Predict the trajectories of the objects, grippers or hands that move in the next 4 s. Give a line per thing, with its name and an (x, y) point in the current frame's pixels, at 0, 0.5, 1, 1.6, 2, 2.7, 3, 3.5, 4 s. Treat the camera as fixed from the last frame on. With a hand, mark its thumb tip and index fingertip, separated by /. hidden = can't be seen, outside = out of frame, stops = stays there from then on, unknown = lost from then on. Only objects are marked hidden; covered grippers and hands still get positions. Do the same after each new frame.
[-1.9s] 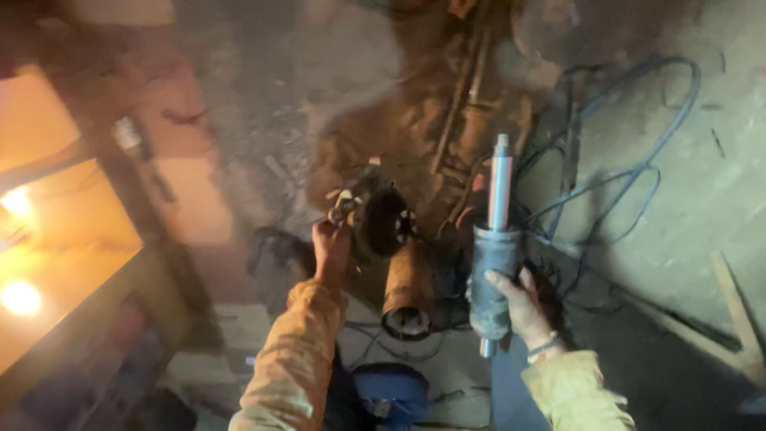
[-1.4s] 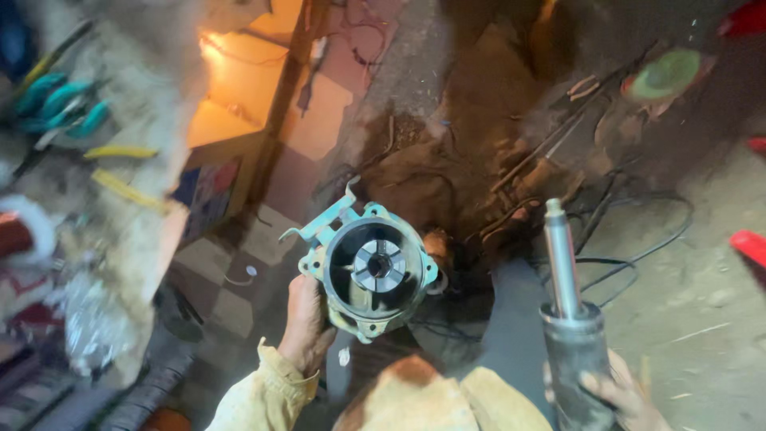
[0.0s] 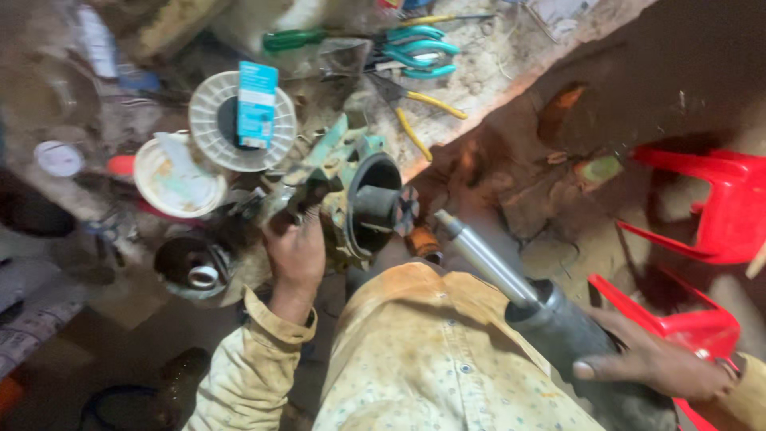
grey metal rotor with steel shaft: (569, 341) (588, 266) (573, 239) (565, 223) (552, 220) (558, 215) (569, 215) (543, 219) (523, 226)
green cast-iron pump housing with bracket: (347, 198) (353, 176) (357, 168) (378, 156) (383, 156) (394, 143) (396, 139) (366, 172) (335, 188)
left hand: (317, 202)/(312, 192) (322, 176)/(317, 169) (338, 166)/(327, 168) (363, 166)/(349, 161) (374, 165)/(356, 170) (389, 159)/(369, 152) (391, 150)/(374, 142) (345, 188)/(334, 186) (304, 199)/(297, 214)
right hand: (586, 372)/(573, 318) (591, 298)/(553, 255) (582, 272)/(572, 247) (576, 253)/(567, 236) (565, 252)/(553, 228) (565, 251)/(541, 223) (586, 247)/(535, 213) (568, 244)/(531, 230) (545, 245)/(528, 239)

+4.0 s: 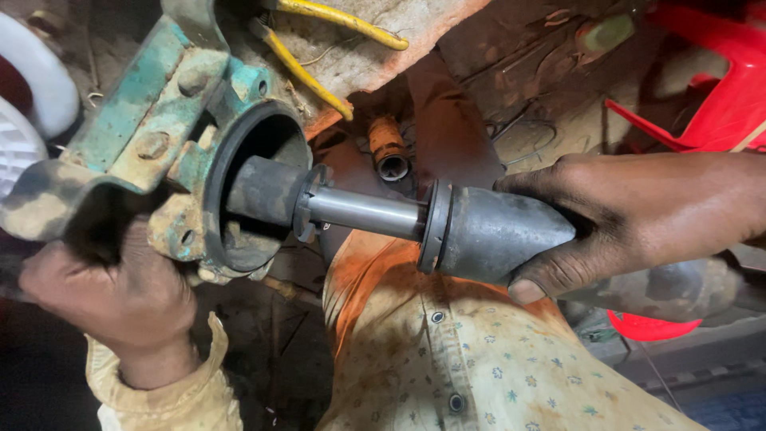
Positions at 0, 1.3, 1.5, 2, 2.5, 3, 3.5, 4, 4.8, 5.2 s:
grey metal rotor with steel shaft: (497, 236) (481, 228) (480, 222) (490, 214) (468, 208) (501, 181) (552, 174) (525, 175) (480, 192) (485, 174)
green cast-iron pump housing with bracket: (203, 168) (176, 161) (175, 154) (195, 158) (183, 161) (246, 134) (280, 127) (275, 108) (324, 152) (341, 136)
left hand: (141, 212)/(148, 222) (97, 186)/(99, 174) (98, 177)/(98, 161) (142, 194)/(146, 182) (136, 207)/(140, 180) (236, 193)/(168, 185) (286, 193)/(204, 131) (299, 218)/(206, 136) (301, 220)/(262, 153) (306, 199)/(266, 138)
right hand: (524, 299)/(503, 240) (508, 304)/(510, 230) (508, 297)/(504, 226) (515, 283)/(507, 208) (496, 284)/(513, 210) (529, 246)/(514, 144) (576, 221)/(546, 150) (544, 230)/(493, 150) (498, 245)/(466, 169) (494, 222)/(450, 154)

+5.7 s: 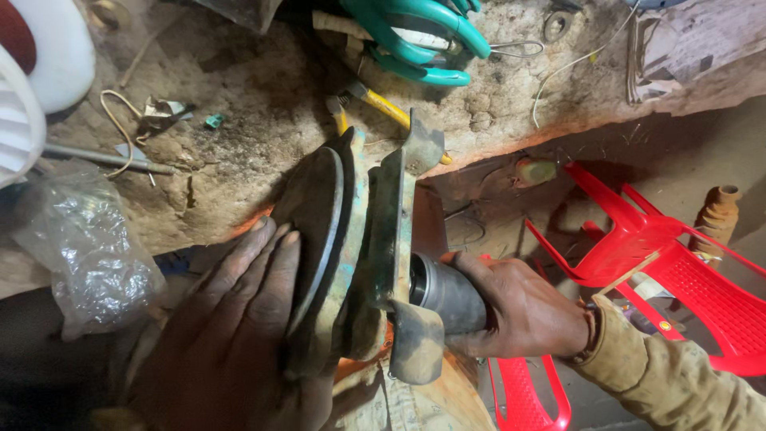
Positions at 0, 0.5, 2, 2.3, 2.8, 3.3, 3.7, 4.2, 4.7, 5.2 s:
grey metal rotor with steel shaft: (452, 299) (428, 309) (445, 276) (455, 284) (458, 290) (452, 300) (434, 287) (443, 273) (461, 276) (477, 286)
green cast-iron pump housing with bracket: (353, 257) (292, 227) (274, 200) (302, 201) (313, 209) (272, 204) (223, 182) (247, 186) (258, 182) (244, 176)
left hand: (320, 328)/(299, 244) (273, 303)/(245, 256) (240, 223)/(224, 211) (276, 243)/(244, 210) (277, 241)/(251, 212) (236, 249)/(218, 231) (172, 216)/(169, 208) (207, 183)/(194, 186) (221, 183)/(214, 165) (209, 172)/(198, 171)
right hand: (452, 343)/(441, 271) (450, 370)/(455, 291) (463, 349)/(452, 277) (473, 351)/(474, 277) (480, 354)/(471, 288) (459, 373)/(465, 305) (470, 358)/(459, 293) (462, 353)/(451, 261) (490, 348)/(466, 274) (499, 356)/(479, 275)

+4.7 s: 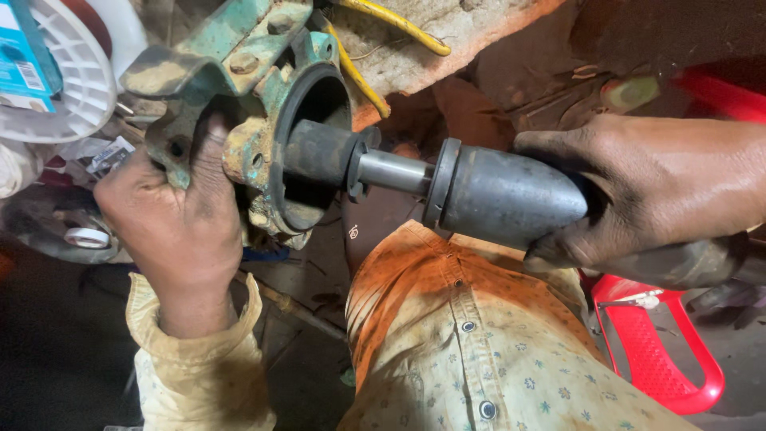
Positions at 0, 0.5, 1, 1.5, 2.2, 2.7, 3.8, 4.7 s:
grey metal rotor with steel shaft: (505, 198) (531, 208) (589, 241) (601, 268) (583, 274) (586, 266) (613, 219) (625, 271)
green cast-iron pump housing with bracket: (257, 126) (253, 128) (256, 126) (272, 99) (283, 83) (290, 75) (289, 75) (265, 88)
left hand: (218, 127)/(219, 118) (218, 126)/(216, 132) (206, 112)/(205, 101) (211, 83)/(205, 70) (220, 80)/(206, 82) (223, 79)/(212, 79) (205, 99)/(175, 81) (183, 120)/(149, 109)
right hand: (547, 269)/(514, 196) (567, 280)/(534, 197) (617, 310)/(586, 235) (604, 319)/(595, 256) (580, 312)/(577, 242) (582, 307)/(583, 237) (609, 266)/(622, 202) (614, 327)/(631, 233)

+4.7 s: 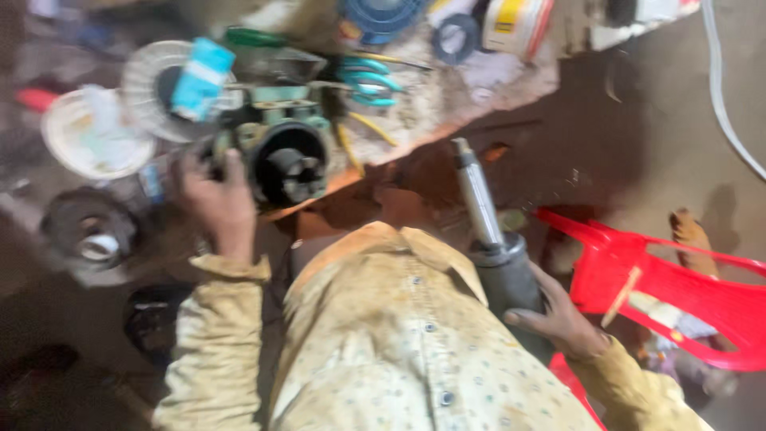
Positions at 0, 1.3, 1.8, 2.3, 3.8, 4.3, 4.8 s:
grey metal rotor with steel shaft: (509, 281) (528, 323) (517, 320) (521, 322) (495, 303) (506, 300) (540, 351)
green cast-iron pump housing with bracket: (279, 153) (290, 165) stops
left hand: (233, 154)/(214, 143) (288, 178)/(265, 159) (474, 326)/(522, 291) (495, 355)/(510, 261) (465, 294)/(465, 245) (492, 320)/(503, 269) (518, 389)/(556, 292)
right hand: (508, 318)/(509, 259) (505, 365)/(538, 291) (498, 363)/(508, 289) (495, 361)/(506, 290) (485, 350)/(477, 284) (487, 335)/(498, 264) (516, 381)/(518, 292)

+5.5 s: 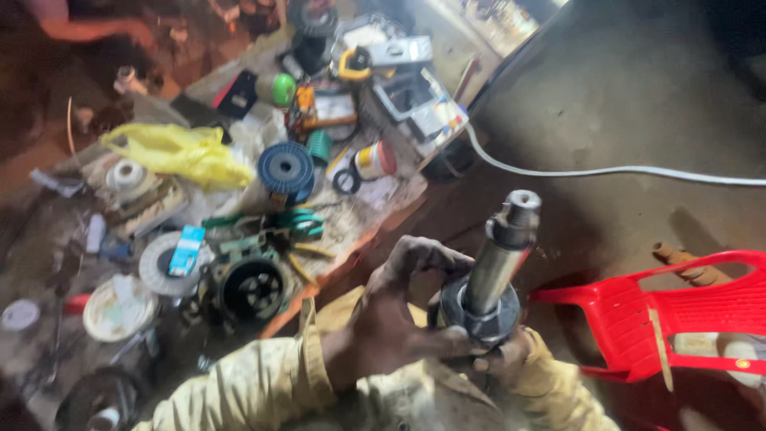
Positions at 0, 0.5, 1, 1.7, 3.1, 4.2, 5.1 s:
grey metal rotor with steel shaft: (481, 311) (446, 301) (434, 295) (427, 299) (422, 292) (419, 283) (449, 282)
left hand: (471, 342)/(453, 260) (462, 346)/(428, 256) (437, 325)/(419, 259) (432, 356)/(421, 325) (358, 383)/(365, 338) (443, 328)/(420, 242) (461, 332)/(457, 266)
right hand: (469, 352)/(435, 278) (450, 352)/(412, 294) (446, 347)/(407, 276) (442, 352)/(403, 279) (431, 345)/(393, 267) (410, 324)/(430, 259) (454, 335)/(460, 312)

